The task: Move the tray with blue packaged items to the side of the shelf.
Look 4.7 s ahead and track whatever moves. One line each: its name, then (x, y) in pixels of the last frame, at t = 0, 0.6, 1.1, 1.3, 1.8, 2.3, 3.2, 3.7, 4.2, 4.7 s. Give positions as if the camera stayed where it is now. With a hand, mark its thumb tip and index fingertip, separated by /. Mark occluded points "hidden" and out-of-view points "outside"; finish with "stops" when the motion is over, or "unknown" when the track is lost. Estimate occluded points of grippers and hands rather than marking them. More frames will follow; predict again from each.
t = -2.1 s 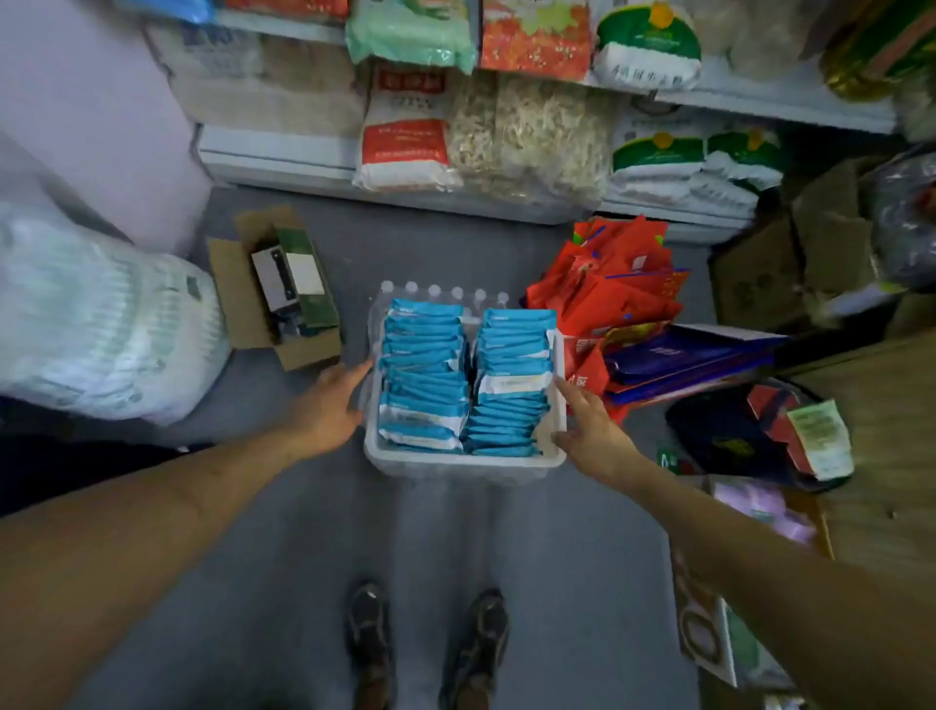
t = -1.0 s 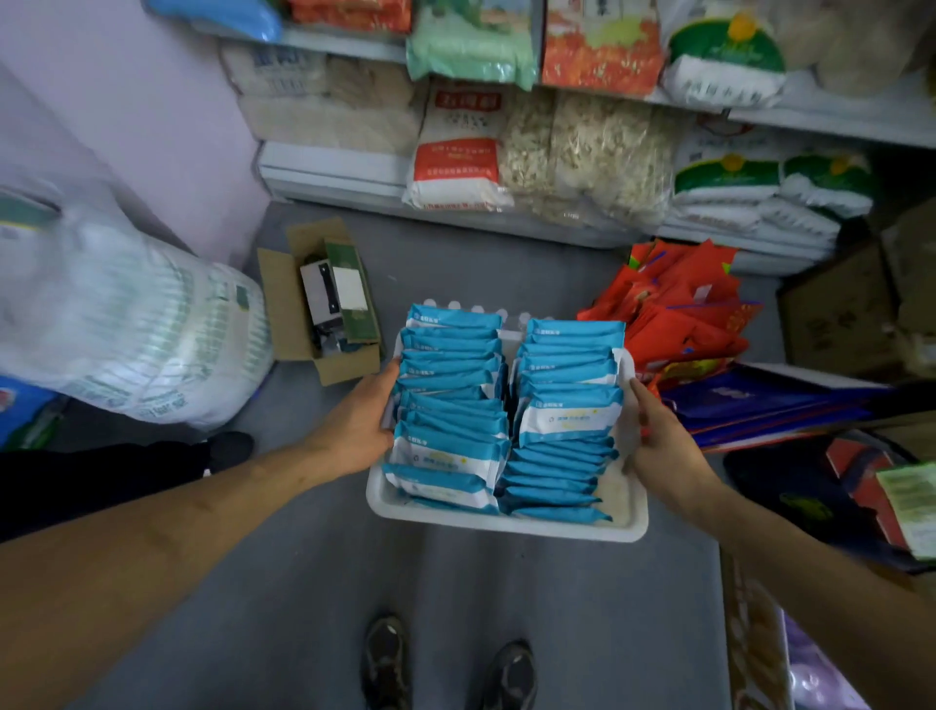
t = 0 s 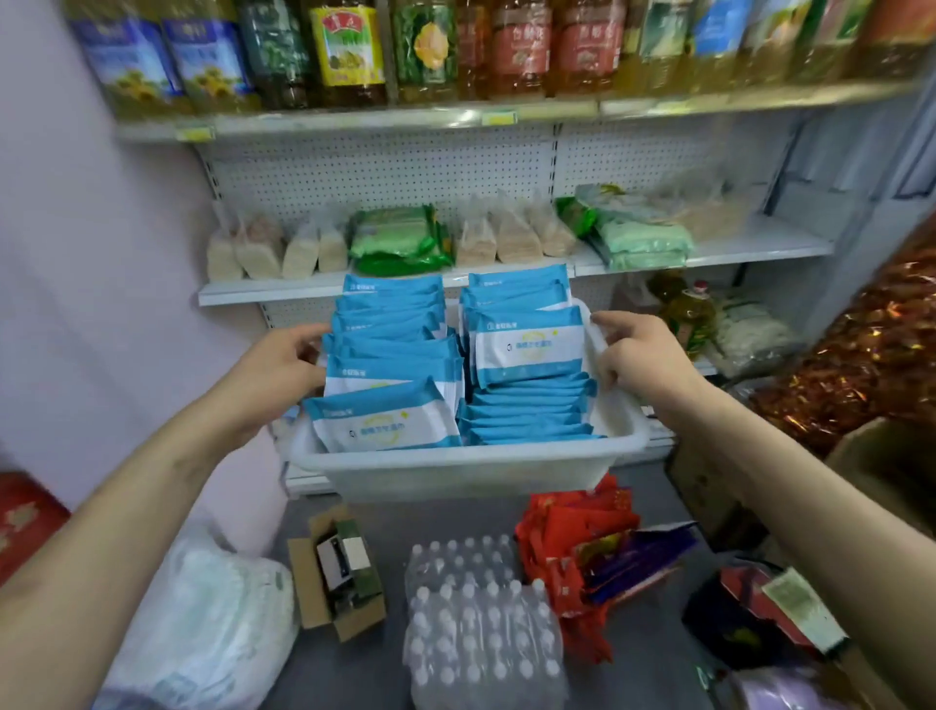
white plastic tray of blue packets: (465, 395) outside hidden hidden hidden hidden hidden hidden hidden hidden
left hand: (347, 393)/(372, 348) (785, 384)/(852, 340) unknown
right hand: (609, 380)/(591, 322) outside unknown

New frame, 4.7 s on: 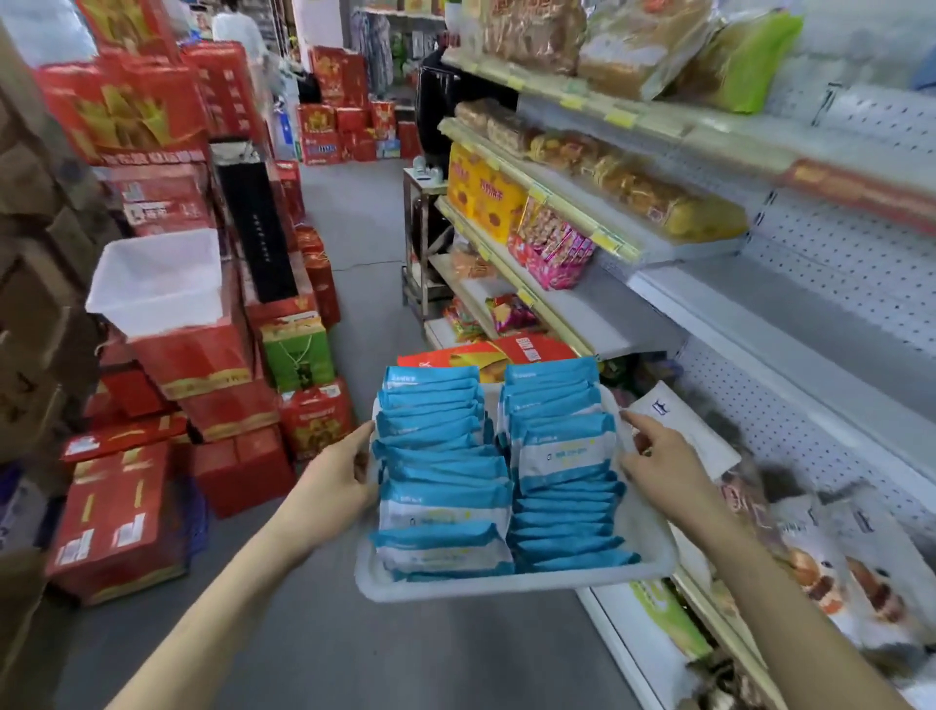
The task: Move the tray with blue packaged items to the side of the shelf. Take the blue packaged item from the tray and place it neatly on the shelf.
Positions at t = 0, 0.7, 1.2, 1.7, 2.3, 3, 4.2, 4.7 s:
white plastic tray of blue packets: (509, 495) (516, 352) (504, 346) (511, 330) stops
blue and white wipes packet: (566, 454) (566, 454) (566, 454) (525, 327) (524, 334) (540, 292) outside outside
blue and white wipes packet: (442, 555) (442, 555) (442, 555) (494, 370) (491, 372) (487, 269) outside outside
left hand: (399, 483)/(407, 424) (445, 367)/(445, 346) (433, 354)/(433, 335) (491, 372)/(500, 367) (478, 376)/(506, 370) (475, 290)/(494, 273) (777, 49)/(823, 32) (801, 60)/(848, 51)
right hand: (612, 451)/(615, 409) (560, 335)/(558, 310) (546, 334)/(545, 312) (541, 330)/(532, 325) (540, 333)/(532, 334) (548, 299)/(525, 282) outside outside

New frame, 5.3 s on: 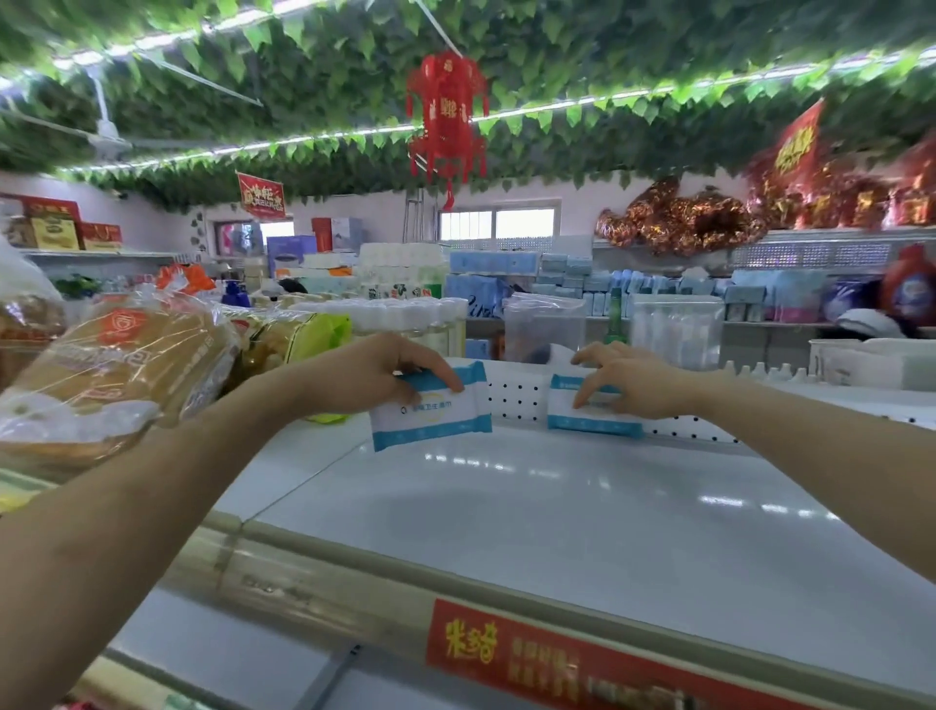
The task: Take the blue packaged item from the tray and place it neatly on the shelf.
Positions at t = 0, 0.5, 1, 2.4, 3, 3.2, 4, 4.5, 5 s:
blue and white wipes packet: (430, 407) (528, 393) (593, 405) (577, 438) stops
left hand: (420, 395)/(463, 384) (519, 392)/(550, 382) (579, 400)/(614, 398) outside unknown
right hand: (598, 407)/(576, 408) (676, 415)/(643, 412) (742, 422)/(711, 424) (25, 608)/outside outside outside outside outside outside

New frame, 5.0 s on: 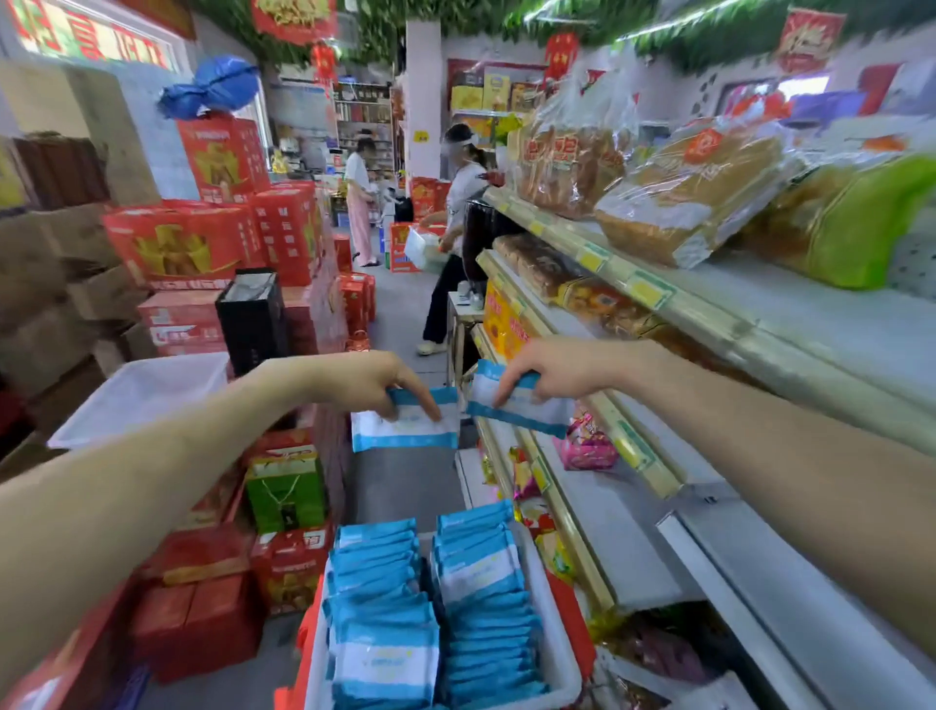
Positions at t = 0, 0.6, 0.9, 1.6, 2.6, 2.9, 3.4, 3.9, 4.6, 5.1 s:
blue and white wipes packet: (521, 400) (885, 243) outside outside outside hidden hidden hidden hidden hidden
blue and white wipes packet: (405, 420) (671, 201) outside outside outside outside outside stops
left hand: (386, 416)/(440, 416) (639, 219)/(701, 207) (884, 229)/outside outside outside outside (831, 262)/(860, 255) (468, 358)/(487, 347) (362, 657)/(386, 650) (362, 679)/(387, 674)
right hand: (535, 399)/(496, 406) (905, 243)/(837, 223) outside outside unknown

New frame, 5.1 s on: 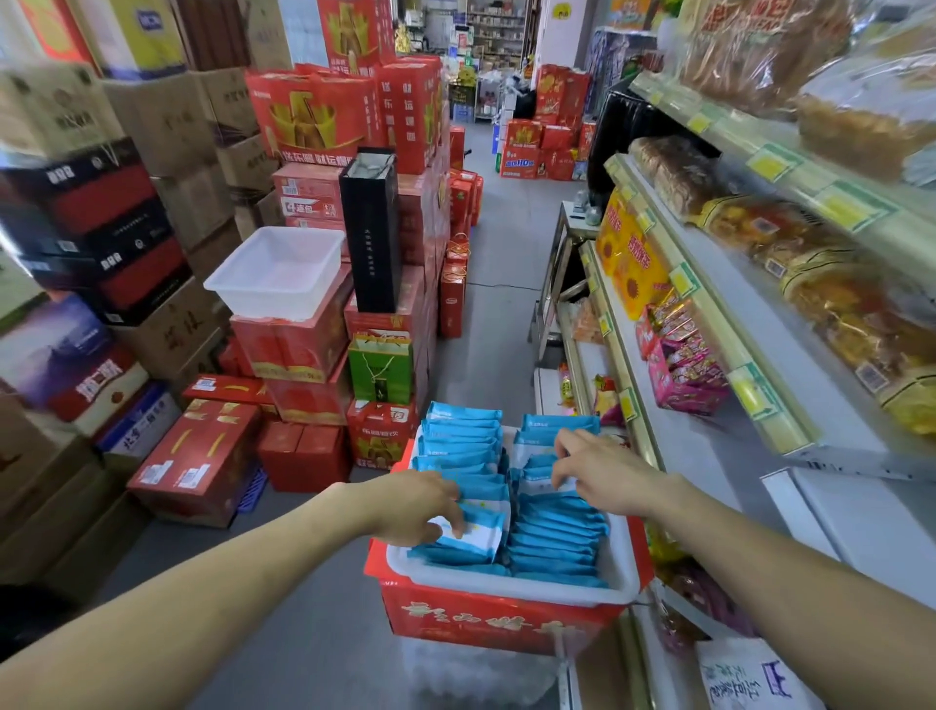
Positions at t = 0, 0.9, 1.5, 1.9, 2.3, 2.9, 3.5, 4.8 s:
blue and white wipes packet: (553, 477) (594, 407) outside outside hidden hidden hidden hidden
blue and white wipes packet: (462, 530) (483, 398) (761, 118) outside outside outside outside hidden
left hand: (440, 528)/(461, 531) (473, 394)/(518, 402) (732, 119)/(808, 122) outside outside outside unknown
right hand: (580, 478)/(555, 485) (603, 414)/(566, 399) outside/(895, 121) outside unknown

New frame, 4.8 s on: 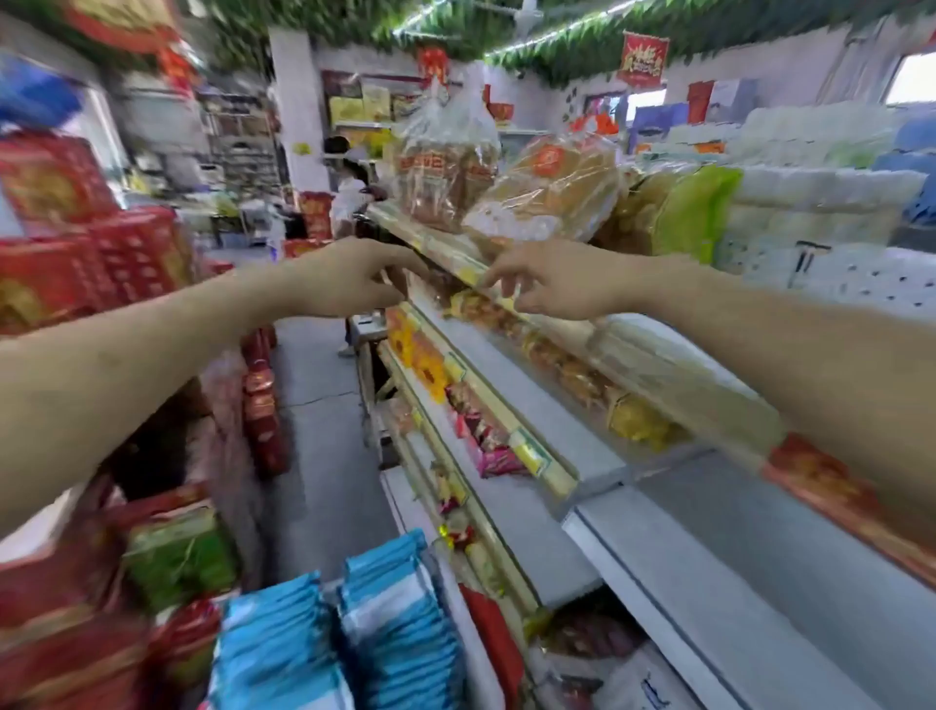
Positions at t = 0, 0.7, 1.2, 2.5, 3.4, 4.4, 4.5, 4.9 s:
blue and white wipes packet: (388, 600) (388, 600) (382, 610) (541, 263) outside outside stops
blue and white wipes packet: (290, 691) (290, 691) outside (377, 289) (808, 269) outside outside outside
left hand: (400, 292)/(429, 278) outside outside (375, 280)/(418, 284) (806, 257)/(896, 262) outside outside outside
right hand: (516, 301)/(489, 287) (398, 599)/(371, 605) (402, 601)/(374, 629) (555, 258)/(501, 262) outside outside outside outside

